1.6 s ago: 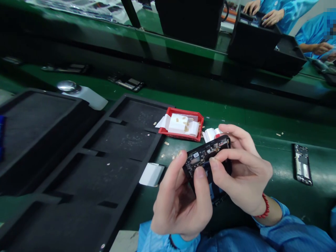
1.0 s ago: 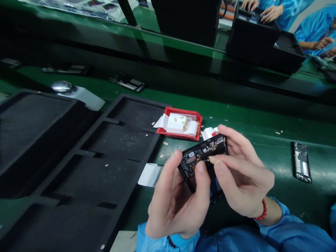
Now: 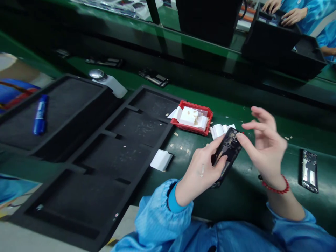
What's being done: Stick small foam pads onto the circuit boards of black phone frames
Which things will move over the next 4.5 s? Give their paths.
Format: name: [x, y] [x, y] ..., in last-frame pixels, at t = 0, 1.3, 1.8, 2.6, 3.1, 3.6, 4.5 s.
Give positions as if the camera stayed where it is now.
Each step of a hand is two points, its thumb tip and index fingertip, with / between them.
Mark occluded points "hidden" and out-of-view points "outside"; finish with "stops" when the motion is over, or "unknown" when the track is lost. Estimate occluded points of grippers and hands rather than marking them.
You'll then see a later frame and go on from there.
black phone frame: [225, 155] [226, 167] [231, 165] [231, 168] [231, 166] [230, 166] [221, 146]
left hand: [225, 156]/[229, 136] [225, 164]/[216, 128] [233, 161]/[223, 137] [227, 182]/[241, 142] unknown
right hand: [236, 133]/[239, 127] [220, 132]/[219, 134] [233, 142]/[232, 150] [233, 169]/[247, 174] [234, 171]/[247, 177] [234, 174]/[248, 178] [226, 165]/[226, 169]

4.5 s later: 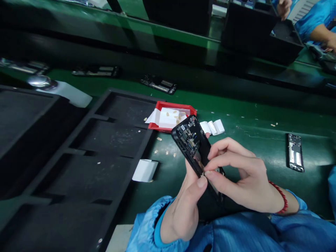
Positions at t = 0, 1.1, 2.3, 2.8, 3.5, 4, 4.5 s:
black phone frame: [197, 153] [198, 144] hidden hidden [268, 102] stops
black phone frame: [159, 85] [159, 85] [159, 85] [142, 69] [183, 156] [186, 151] [180, 159]
left hand: [204, 168]/[201, 135] [206, 178]/[203, 138] [196, 138]/[200, 131] [179, 131]/[187, 129] [181, 148]/[183, 153] [176, 151]/[184, 146] [173, 149]/[174, 146]
right hand: [206, 171]/[206, 177] [199, 176]/[204, 174] unknown

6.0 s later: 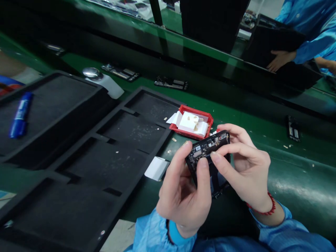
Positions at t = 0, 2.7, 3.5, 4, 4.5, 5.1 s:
black phone frame: [211, 161] [238, 169] [231, 166] [230, 165] [227, 161] [223, 154]
left hand: [201, 157]/[186, 142] [222, 152]/[226, 153] [230, 174]/[233, 142] [234, 168]/[234, 139] [218, 166]/[221, 141] [219, 173]/[218, 144]
right hand: [210, 153]/[212, 160] [218, 161]/[219, 159] [224, 176]/[238, 181] [224, 178]/[238, 182] [230, 166]/[234, 167] [219, 177]/[220, 181]

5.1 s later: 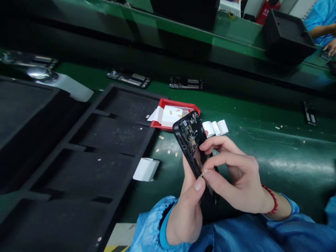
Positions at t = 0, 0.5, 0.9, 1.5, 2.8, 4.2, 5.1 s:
black phone frame: [195, 150] [201, 153] [209, 168] [228, 145] [297, 113] stops
black phone frame: [186, 83] [186, 83] [186, 83] [186, 83] [186, 83] [208, 141] [191, 165]
white strip of foam pads: [219, 127] [219, 127] [219, 127] hidden [225, 174] [221, 182] [221, 182]
left hand: [199, 169]/[200, 137] [199, 179]/[205, 138] [189, 161]/[206, 140] [206, 144]/[202, 127] [212, 163]/[220, 156] [198, 148]/[204, 146] [174, 158]/[167, 148]
right hand: [199, 174]/[200, 179] [206, 168]/[198, 177] [222, 168]/[227, 140] [229, 153]/[219, 142] [231, 126]/[229, 127] [198, 144]/[196, 147] [176, 109]/[178, 114]

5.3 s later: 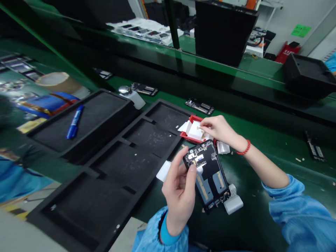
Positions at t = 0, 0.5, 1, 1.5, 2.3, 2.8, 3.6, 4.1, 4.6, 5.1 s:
black phone frame: [208, 175] [214, 167] [215, 168] [216, 166] [216, 164] [195, 173] [227, 197] [227, 197] [218, 183] [237, 205]
white strip of foam pads: [233, 201] [233, 201] [233, 201] [233, 201] [233, 201] [233, 201] [243, 196] [244, 195] [248, 180] hidden
left hand: [195, 163]/[189, 148] [206, 163]/[199, 145] [207, 165]/[197, 149] [207, 165]/[195, 152] [208, 160]/[198, 149] [191, 163]/[182, 149] [230, 183]/[233, 184] [230, 181]/[234, 183] [216, 175]/[221, 163] [228, 189]/[229, 153]
right hand: [202, 126]/[201, 131] [219, 168]/[223, 169] [216, 163]/[217, 168] [215, 161]/[216, 168] [217, 164]/[219, 163] [234, 169]/[231, 163] [239, 184]/[237, 181] [237, 184]/[235, 185] [240, 171]/[239, 175] [233, 161]/[227, 159]

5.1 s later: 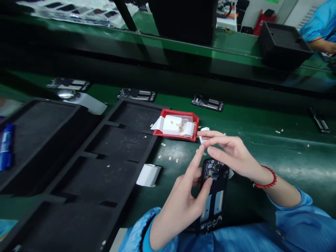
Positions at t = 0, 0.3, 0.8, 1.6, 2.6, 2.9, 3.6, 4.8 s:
black phone frame: [213, 195] [213, 187] [221, 181] [218, 177] [202, 160] [197, 157] [200, 162] [283, 111]
black phone frame: [207, 103] [207, 103] [207, 103] [207, 103] [207, 103] [207, 103] [207, 103] [235, 106]
left hand: [208, 179]/[202, 143] [212, 165]/[207, 150] [211, 183]/[228, 154] [219, 170]/[223, 139] [209, 173]/[209, 141] unknown
right hand: [204, 152]/[198, 150] [209, 159]/[211, 166] [216, 166]/[222, 174] [220, 183]/[229, 187] [208, 179]/[209, 186] [210, 180]/[204, 187] [213, 183]/[202, 181] [236, 103]/[238, 98]

